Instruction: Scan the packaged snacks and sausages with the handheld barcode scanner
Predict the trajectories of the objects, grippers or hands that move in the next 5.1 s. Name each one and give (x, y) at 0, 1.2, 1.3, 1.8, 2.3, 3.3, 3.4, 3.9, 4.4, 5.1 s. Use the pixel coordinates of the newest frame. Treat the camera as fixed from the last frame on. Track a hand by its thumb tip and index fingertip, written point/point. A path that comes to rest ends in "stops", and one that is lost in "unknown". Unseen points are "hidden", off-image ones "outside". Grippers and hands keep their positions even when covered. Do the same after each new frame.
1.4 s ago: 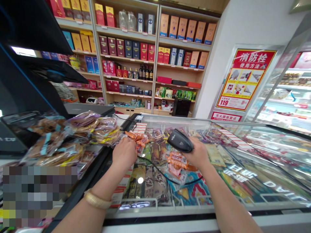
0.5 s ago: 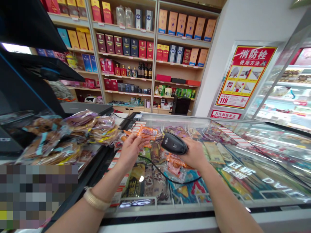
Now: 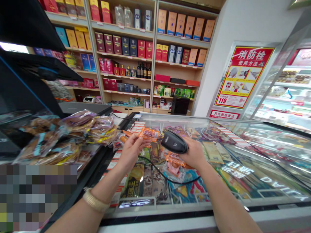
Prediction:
black handheld barcode scanner: (174, 142) (180, 137) (180, 138) (177, 139) (174, 146) (182, 136) (181, 137) (179, 138) stops
orange twin sausage pack: (150, 134) (165, 186) stops
orange sausage pack: hidden (143, 139) (143, 139) (148, 145) (148, 141) (170, 174) stops
clear red-label sausage pack: hidden hidden hidden hidden hidden (141, 148) (141, 148) (142, 147) (142, 145) (150, 147)
left hand: (146, 136)/(143, 138) (149, 153)/(150, 144) (149, 153)/(150, 146) (145, 151)/(149, 146) (145, 147)/(147, 138) (166, 168)/(168, 162) (155, 154)/(158, 150) (142, 152)/(143, 151) (145, 150)/(146, 146) (147, 152)/(150, 147)
right hand: (175, 149)/(175, 144) (180, 144)/(181, 141) (181, 145)/(182, 142) (178, 146)/(178, 140) (173, 152)/(177, 149) (181, 142)/(184, 142) (181, 143)/(183, 142) (180, 145)/(180, 141) stops

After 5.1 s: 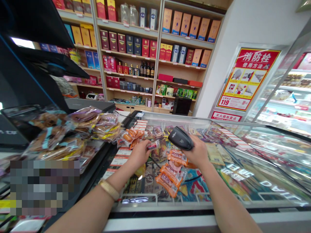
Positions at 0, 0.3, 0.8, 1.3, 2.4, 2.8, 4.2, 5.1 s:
black handheld barcode scanner: (181, 139) (178, 142) (176, 145) (183, 138) (184, 138) (183, 138) (181, 140) (185, 136)
clear red-label sausage pack: (153, 146) (148, 139) (150, 138) (165, 149) (172, 165) stops
orange sausage pack: hidden hidden hidden hidden (137, 135) (137, 136) (156, 145) (169, 157)
left hand: (149, 150)/(152, 146) (150, 139)/(148, 138) (150, 138)/(148, 135) (163, 152)/(161, 143) (136, 139)/(136, 135) (132, 137)/(136, 134) (156, 143)/(155, 141) (144, 143)/(146, 136)
right hand: (182, 146)/(181, 140) (180, 148)/(178, 140) (175, 151)/(179, 149) (183, 144)/(184, 140) (182, 144)/(186, 143) (182, 145)/(183, 140) (182, 146)/(182, 140) (184, 142)/(186, 140)

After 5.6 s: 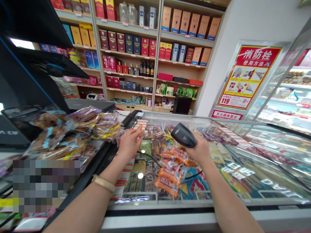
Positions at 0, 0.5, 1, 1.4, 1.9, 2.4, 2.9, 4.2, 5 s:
black handheld barcode scanner: (184, 135) (181, 138) (174, 144) (174, 144) (186, 134) (185, 135) (184, 135) (174, 145) (187, 133)
orange sausage pack: (139, 132) (141, 129) (143, 132) (144, 134) (160, 145) (168, 150) (168, 150) hidden hidden
clear single sausage pack: hidden hidden hidden hidden hidden hidden (131, 135) (146, 137) (175, 156)
left hand: (140, 138)/(143, 132) (146, 135)/(142, 129) (148, 134)/(145, 130) (149, 135)/(146, 131) (161, 149)/(164, 144) (163, 154)/(169, 144) (131, 151)/(135, 140) (147, 137)/(148, 134) (169, 158)/(169, 162)
right hand: (182, 141)/(185, 140) (180, 145)/(181, 138) (176, 150)/(177, 147) (176, 151)/(178, 149) (184, 141)/(186, 137) (184, 141)/(187, 140) (183, 142)/(186, 141) (176, 151)/(177, 148) (186, 140)/(187, 136)

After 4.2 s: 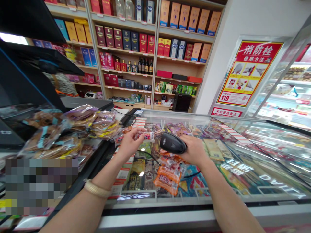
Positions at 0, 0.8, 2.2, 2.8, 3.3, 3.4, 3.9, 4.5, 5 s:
black handheld barcode scanner: (173, 143) (186, 131) (182, 134) (172, 143) (182, 134) (185, 132) (185, 132) (183, 133) (183, 133)
clear single sausage pack: (145, 135) (174, 154) (193, 180) stops
orange sausage pack: hidden (135, 139) (141, 131) (146, 134) (154, 138) (162, 142) (172, 148) stops
clear red-label sausage pack: hidden hidden hidden hidden hidden hidden (124, 135) (120, 133) (138, 134)
left hand: (145, 135)/(147, 132) (168, 156)/(168, 160) (138, 128)/(138, 131) (144, 132)/(144, 133) (153, 141)/(151, 139) (158, 147)/(156, 146) (163, 149)/(172, 144) (125, 139)/(128, 136) (142, 138)/(139, 133)
right hand: (175, 149)/(176, 146) (185, 138)/(187, 134) (181, 141)/(181, 136) (173, 150)/(176, 146) (181, 140)/(182, 136) (183, 139)/(186, 137) (184, 138)/(186, 135) (182, 139)/(185, 138) (181, 140)/(183, 137)

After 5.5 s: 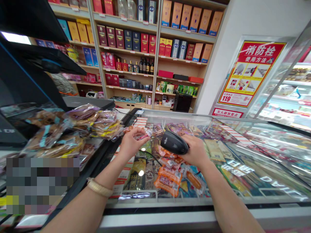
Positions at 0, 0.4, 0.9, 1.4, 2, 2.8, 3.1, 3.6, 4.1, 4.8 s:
black handheld barcode scanner: (174, 143) (173, 144) (173, 144) (184, 134) (184, 134) (181, 135) (180, 136) (175, 142) (172, 145) (183, 135)
clear red-label sausage pack: (143, 134) (145, 134) (145, 134) (157, 143) (169, 151) stops
orange sausage pack: hidden hidden hidden (139, 132) (142, 132) (141, 138) (139, 144) (147, 136) (150, 138) (157, 146)
left hand: (150, 138)/(145, 135) (148, 136)/(143, 124) (149, 137)/(144, 127) (155, 147)/(161, 142) (142, 138)/(142, 131) (137, 142)/(137, 140) (137, 147)/(135, 148) (144, 134)/(140, 140) (146, 136)/(141, 144) (153, 151)/(154, 151)
right hand: (176, 149)/(176, 145) (177, 149)/(176, 146) (176, 150)/(176, 146) (182, 140)/(185, 138) (182, 140)/(184, 137) (180, 142)/(181, 136) (179, 142)/(180, 136) (175, 150)/(177, 145) (177, 151)/(176, 148) (182, 142)/(183, 137)

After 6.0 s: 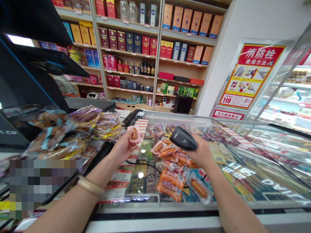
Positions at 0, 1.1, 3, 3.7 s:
black handheld barcode scanner: (183, 139) (175, 147) (182, 140) (182, 141)
orange single sausage pack: (135, 135) (144, 138) (165, 149) (165, 149)
orange sausage pack: hidden hidden (129, 136) (139, 137)
left hand: (135, 130)/(138, 132) (150, 141)/(145, 137) (135, 142)/(132, 143) (142, 136)/(141, 132)
right hand: (182, 146)/(183, 139) (180, 153)/(178, 149) (182, 146)/(180, 137) (181, 147)/(181, 139)

